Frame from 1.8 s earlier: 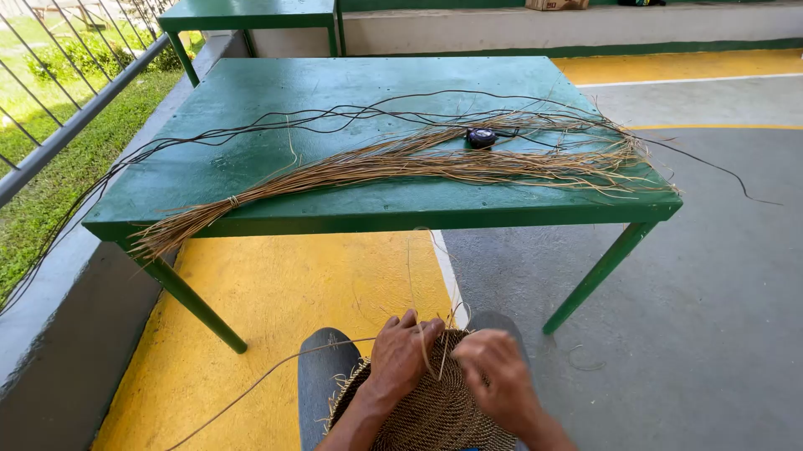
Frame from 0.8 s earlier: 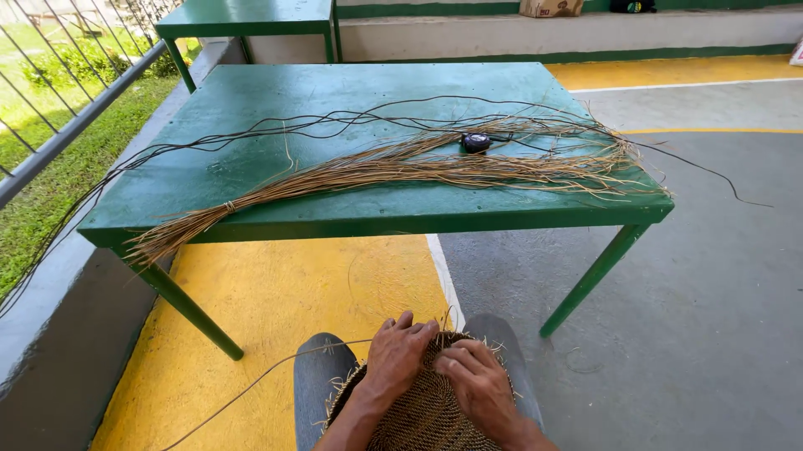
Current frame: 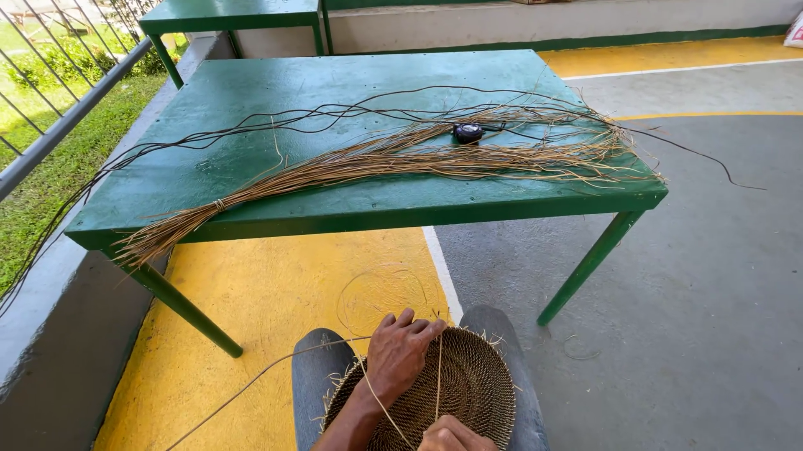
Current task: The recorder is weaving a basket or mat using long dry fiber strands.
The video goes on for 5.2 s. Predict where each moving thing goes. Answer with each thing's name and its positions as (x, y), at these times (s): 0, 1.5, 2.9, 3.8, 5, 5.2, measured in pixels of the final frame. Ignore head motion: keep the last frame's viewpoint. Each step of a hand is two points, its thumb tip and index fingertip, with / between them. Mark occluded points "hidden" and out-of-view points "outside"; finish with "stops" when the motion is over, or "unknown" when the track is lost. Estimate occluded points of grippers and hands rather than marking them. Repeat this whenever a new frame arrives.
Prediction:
round woven basket: (433, 395) (394, 375) (387, 374) (400, 379) (408, 380) (408, 381)
pale fiber weaving strand: (439, 376) (349, 347) (336, 366) (395, 326) (400, 321) (398, 316)
long brown core strand: (274, 365) (245, 403) (247, 415) (258, 406) (269, 400) (268, 400)
left hand: (424, 333)/(441, 321) (350, 338)/(347, 318) (334, 348)/(330, 333) (369, 336)/(363, 326) (382, 340)/(373, 324) (382, 341)/(375, 324)
right hand: (423, 436)/(437, 443) (440, 336)/(442, 331) (429, 344)/(434, 317) (441, 338)/(451, 297) (450, 336)/(454, 297) (450, 338)/(458, 294)

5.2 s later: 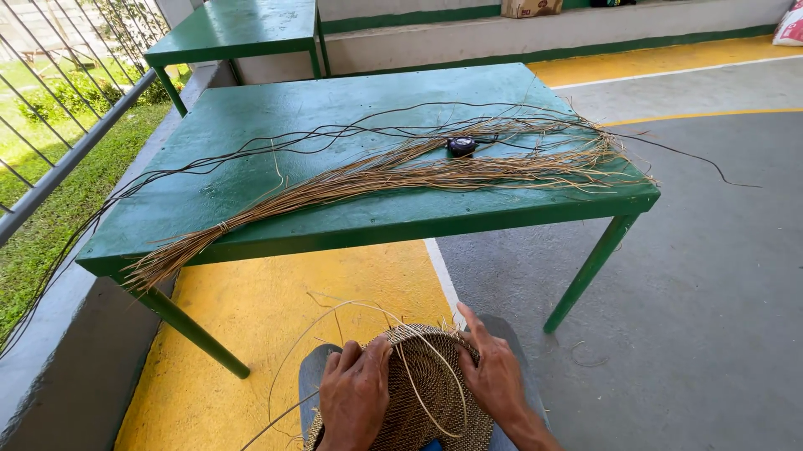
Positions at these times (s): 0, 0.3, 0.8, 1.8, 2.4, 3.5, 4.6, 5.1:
round woven basket: (417, 393) (413, 389) (412, 387) (419, 390) (424, 392) (427, 404) (429, 396) (440, 390)
pale fiber weaving strand: (404, 328) (388, 354) (323, 390) (363, 358) (409, 355) (457, 293) (437, 364) (445, 374)
long brown core strand: (279, 417) (270, 416) (266, 422) (272, 417) (278, 409) (275, 403) (275, 386) (281, 383)
left hand: (389, 354)/(381, 337) (371, 349)/(367, 338) (353, 364)/(349, 358) (374, 361)/(372, 346) (393, 344)/(391, 333) (419, 352)/(416, 338) (424, 341)/(421, 335) (429, 351)/(426, 340)
right hand: (457, 349)/(463, 305) (471, 372)/(479, 300) (459, 345)/(453, 339) (457, 334)/(454, 347) (525, 309)/(515, 311) (458, 345)/(461, 336) (437, 403)/(433, 399) (402, 431)/(393, 410)

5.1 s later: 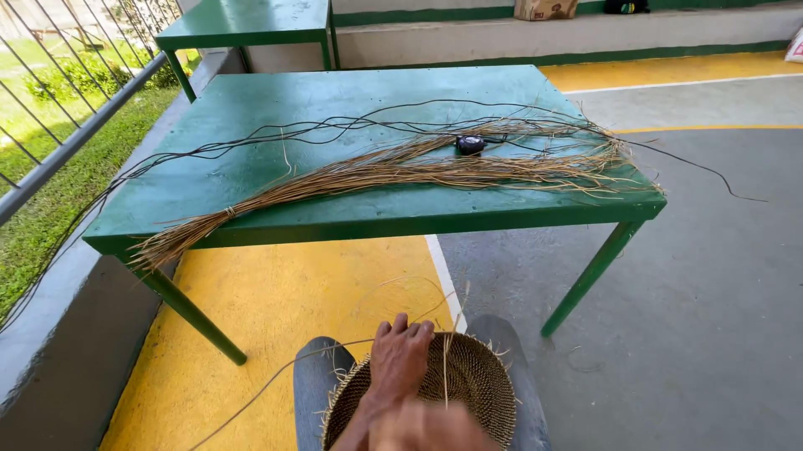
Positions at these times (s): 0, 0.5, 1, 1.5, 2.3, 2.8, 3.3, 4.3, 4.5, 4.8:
round woven basket: (437, 386) (436, 406) (437, 408) (434, 407) (436, 400) (433, 405) (437, 396) (426, 411) (425, 412) (434, 405)
pale fiber weaving strand: (445, 370) (481, 321) (483, 320) (478, 355) (464, 353) (422, 368) (467, 287) (458, 351) (449, 346) (441, 388)
left hand: (428, 347)/(425, 335) (432, 348)/(434, 336) (435, 347)/(434, 338) (432, 344)/(435, 335) (439, 342)/(440, 335) (440, 351)/(445, 338) (438, 343)/(439, 336) (433, 345)/(433, 337) stops
right hand: (400, 423)/(392, 403) (460, 320)/(455, 316) (456, 326)/(458, 328) (477, 334)/(475, 315) (500, 334)/(510, 274) (372, 310)/(378, 305) (480, 194)/(479, 208) (452, 365)/(454, 348) (444, 359)/(445, 345) (445, 418)/(444, 417)

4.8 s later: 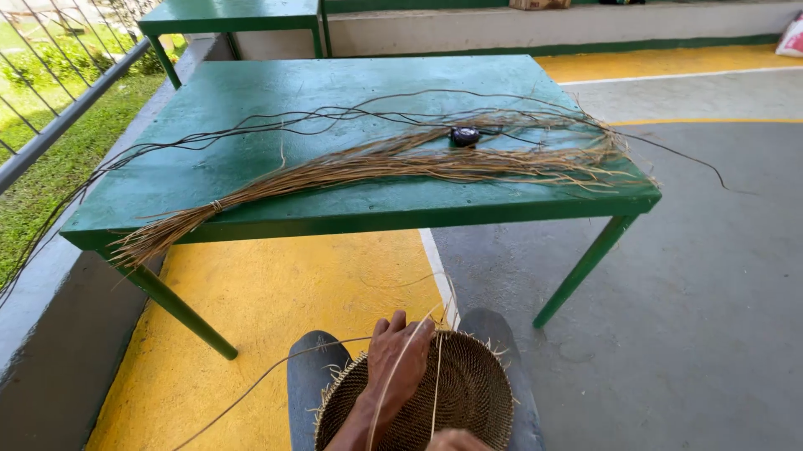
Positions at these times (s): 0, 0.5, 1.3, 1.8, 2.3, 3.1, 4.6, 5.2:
pale fiber weaving strand: (437, 382) (430, 363) (436, 369) (432, 364) (434, 369) (446, 314) (430, 366) (438, 345)
long brown core strand: (271, 368) (275, 368) (269, 368) (264, 373) (265, 371) (257, 355) (260, 363) (260, 362)
left hand: (430, 334)/(428, 332) (431, 334)/(427, 332) (432, 330)/(426, 329) (434, 331)/(431, 331) (432, 332)/(428, 333) (425, 344)/(446, 323) stops
right hand: (440, 412)/(440, 412) (445, 418)/(436, 408) (427, 436)/(421, 434) (457, 351)/(458, 334) (512, 321)/(497, 308) (442, 307)/(445, 307) (432, 393)/(426, 397) (441, 406)/(435, 368)

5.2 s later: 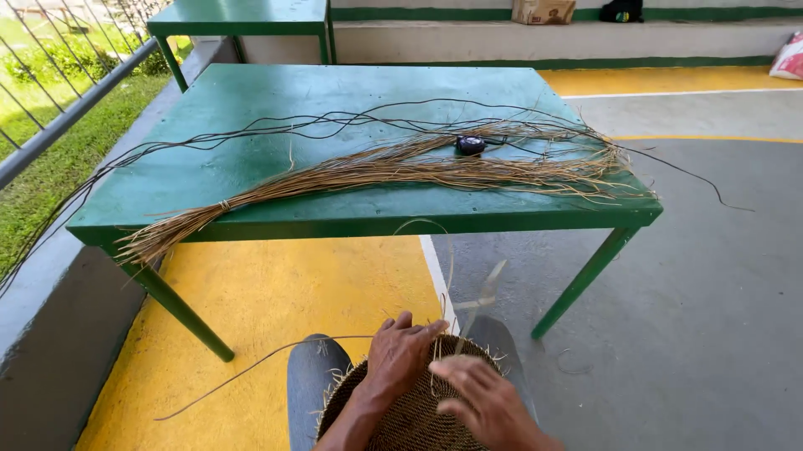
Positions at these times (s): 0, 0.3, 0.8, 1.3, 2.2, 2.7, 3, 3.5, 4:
pale fiber weaving strand: (439, 345) (444, 351) (437, 353) (432, 356) (426, 361) (428, 344) (430, 333) (463, 347) (467, 351)
long brown core strand: (261, 360) (258, 362) (259, 361) (260, 359) (264, 377) (263, 377) (259, 378) stops
left hand: (428, 337)/(442, 320) (430, 343)/(442, 321) (431, 338)/(442, 318) (433, 340)/(446, 319) (421, 331)/(417, 341) stops
right hand: (441, 405)/(437, 367) (438, 379)/(432, 373) (433, 401)/(427, 385) unknown

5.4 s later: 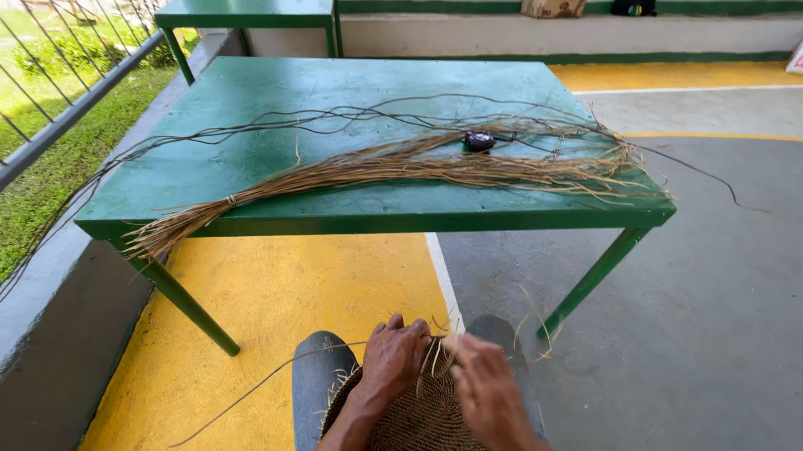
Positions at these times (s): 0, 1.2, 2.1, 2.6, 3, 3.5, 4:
pale fiber weaving strand: (434, 357) (438, 350) (435, 349) (437, 350) (430, 357) (439, 331) (431, 384)
left hand: (429, 335)/(424, 338) (438, 333)/(428, 338) (416, 349)/(439, 328) (424, 348)/(439, 327) (422, 337)/(435, 323) (420, 343)/(438, 327) (426, 339)/(438, 330)
right hand: (453, 372)/(448, 347) (454, 349)/(457, 346) (443, 349)/(442, 338) (436, 380)/(434, 351) (441, 410)/(436, 393) (435, 371)/(429, 360) (440, 423)/(435, 413)

